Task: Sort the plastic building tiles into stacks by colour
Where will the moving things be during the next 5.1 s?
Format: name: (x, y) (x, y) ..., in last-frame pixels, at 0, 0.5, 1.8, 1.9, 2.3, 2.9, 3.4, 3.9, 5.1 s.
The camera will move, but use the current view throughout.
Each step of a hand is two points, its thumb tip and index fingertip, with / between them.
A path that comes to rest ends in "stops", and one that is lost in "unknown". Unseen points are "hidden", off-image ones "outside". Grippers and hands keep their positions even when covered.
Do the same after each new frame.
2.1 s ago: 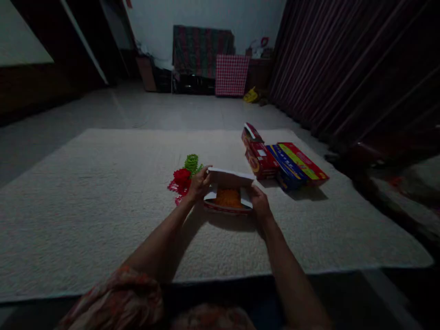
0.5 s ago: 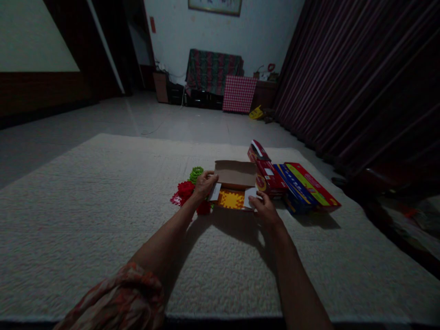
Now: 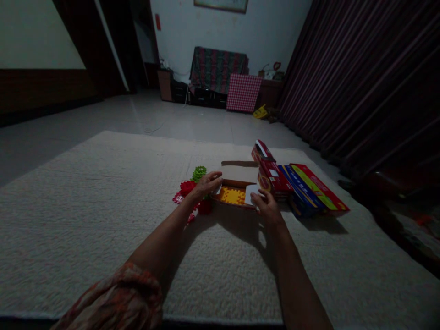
red and white cardboard box: (238, 189) (235, 181) (228, 177) (230, 176) (235, 177) (229, 176) (221, 171) (229, 175) (254, 201)
bunch of yellow plastic tiles: (233, 195) (230, 185) (215, 203) (215, 202) (216, 208) stops
left hand: (223, 180)/(223, 175) (221, 176)/(220, 168) (212, 172)/(214, 161) (211, 171)/(214, 161) (217, 174)/(218, 164) (219, 172)/(214, 161) (211, 162)/(202, 155) (211, 168)/(212, 160) (230, 187)/(237, 180)
right hand: (251, 192)/(257, 190) (241, 187)/(255, 175) unknown

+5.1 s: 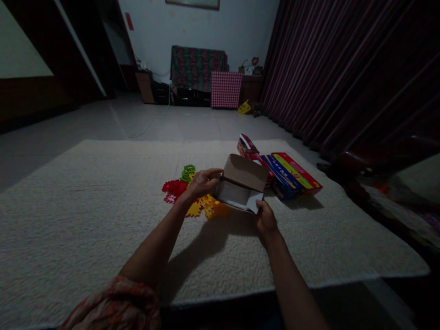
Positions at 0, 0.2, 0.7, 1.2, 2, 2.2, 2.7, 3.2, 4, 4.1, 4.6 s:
red and white cardboard box: (240, 190) (240, 189) (238, 187) (240, 194) (255, 212) (259, 215) (261, 213) (259, 213) (255, 214) stops
left hand: (216, 180)/(223, 173) (219, 182)/(225, 175) (213, 176)/(216, 169) (218, 179)/(222, 174) (235, 198)/(238, 191) (238, 198)/(240, 193) (240, 198)/(242, 193) (240, 200)/(242, 195) (236, 199)/(240, 199) (240, 206)/(242, 200) (241, 213)/(244, 202)
right hand: (256, 200)/(254, 196) (258, 197)/(253, 195) (246, 207)/(254, 186) (255, 194)/(255, 185) unknown

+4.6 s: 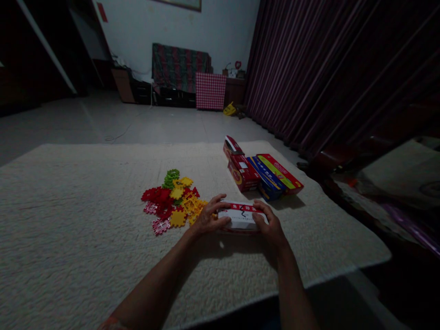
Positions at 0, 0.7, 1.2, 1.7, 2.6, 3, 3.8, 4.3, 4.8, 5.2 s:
red and white cardboard box: (241, 217) (241, 217) (256, 177) (256, 136) (247, 146) stops
long blue cardboard box: (265, 177) (265, 177) (265, 177) (265, 177) (265, 177) (265, 177) (266, 173) (266, 178) (265, 176) (276, 179)
left hand: (228, 219)/(230, 208) (223, 205)/(227, 204) (215, 171)/(219, 168) (208, 170)/(211, 168) (207, 173)/(212, 171) (207, 175)/(210, 172) (211, 177)/(214, 174) (212, 178)/(215, 175) (220, 193)/(226, 190) (217, 203)/(224, 198)
right hand: (254, 213)/(253, 207) (253, 232)/(250, 208) (269, 188)/(266, 169) (255, 140)/(266, 136) (248, 149)/(252, 143) (265, 155)/(264, 151) (265, 192)/(269, 183) (268, 196)/(277, 186) (264, 193)/(274, 184) (275, 197)/(289, 186)

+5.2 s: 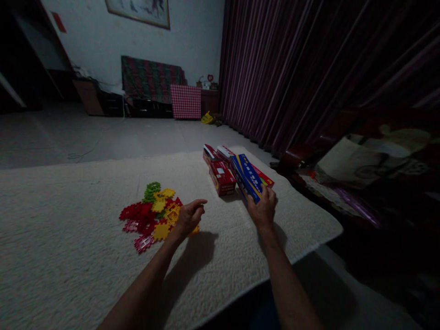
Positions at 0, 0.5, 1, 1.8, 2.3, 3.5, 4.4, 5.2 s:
long blue cardboard box: (249, 179) (216, 213) (215, 214) (214, 211) (219, 212) (222, 209) (223, 214) (210, 212)
bunch of purple plastic tiles: hidden hidden hidden hidden hidden (220, 210) (221, 214) (208, 210)
left hand: (200, 209)/(206, 203) (197, 200)/(188, 188) (200, 204)/(198, 193) (199, 205)/(196, 190) (199, 199)/(199, 184) (190, 190)/(194, 196) (197, 198)/(197, 192) (187, 186)/(189, 179)
right hand: (250, 195)/(260, 184) (231, 224)/(233, 207) (231, 218)/(231, 209) (232, 216)/(228, 206) (237, 207)/(231, 204) (248, 199)/(248, 203) (245, 212)/(242, 217) (233, 216)/(223, 217)

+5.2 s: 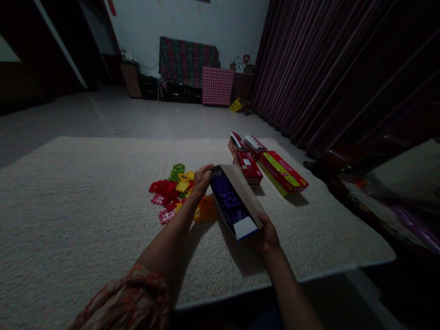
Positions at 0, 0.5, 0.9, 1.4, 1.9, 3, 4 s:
long blue cardboard box: (234, 203) (234, 200) (230, 196) (224, 182) (217, 173) (216, 170) (249, 196)
bunch of purple plastic tiles: (229, 200) (228, 198) (223, 195) (215, 183) (203, 187) (204, 199) (207, 192)
left hand: (210, 172)/(213, 166) (213, 175)/(215, 172) (207, 174)/(208, 173) (199, 165)/(201, 164) (194, 160)/(193, 158) (190, 151)/(189, 148) (239, 191)/(241, 190)
right hand: (255, 211)/(243, 210) (253, 206)/(244, 206) (249, 199)/(243, 199) (242, 185)/(236, 182) (232, 181)/(232, 169) (232, 176)/(230, 168) (270, 199)/(260, 196)

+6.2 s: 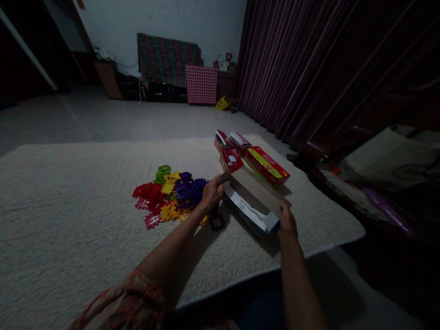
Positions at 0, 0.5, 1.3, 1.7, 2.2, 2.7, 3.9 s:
long blue cardboard box: (252, 204) (250, 204) (254, 206) (256, 207) (268, 208) (255, 209) (264, 205)
long red and lime-green box: (266, 165) (266, 165) (266, 165) (262, 163) (271, 160) (217, 154) (196, 177)
left hand: (222, 186)/(224, 175) (224, 184)/(229, 185) unknown
right hand: (280, 200)/(274, 201) (265, 220)/(261, 202) (257, 192)/(262, 181) (260, 174)/(275, 161) (271, 171)/(284, 160) (228, 171)/(236, 150) (247, 207)/(252, 185)

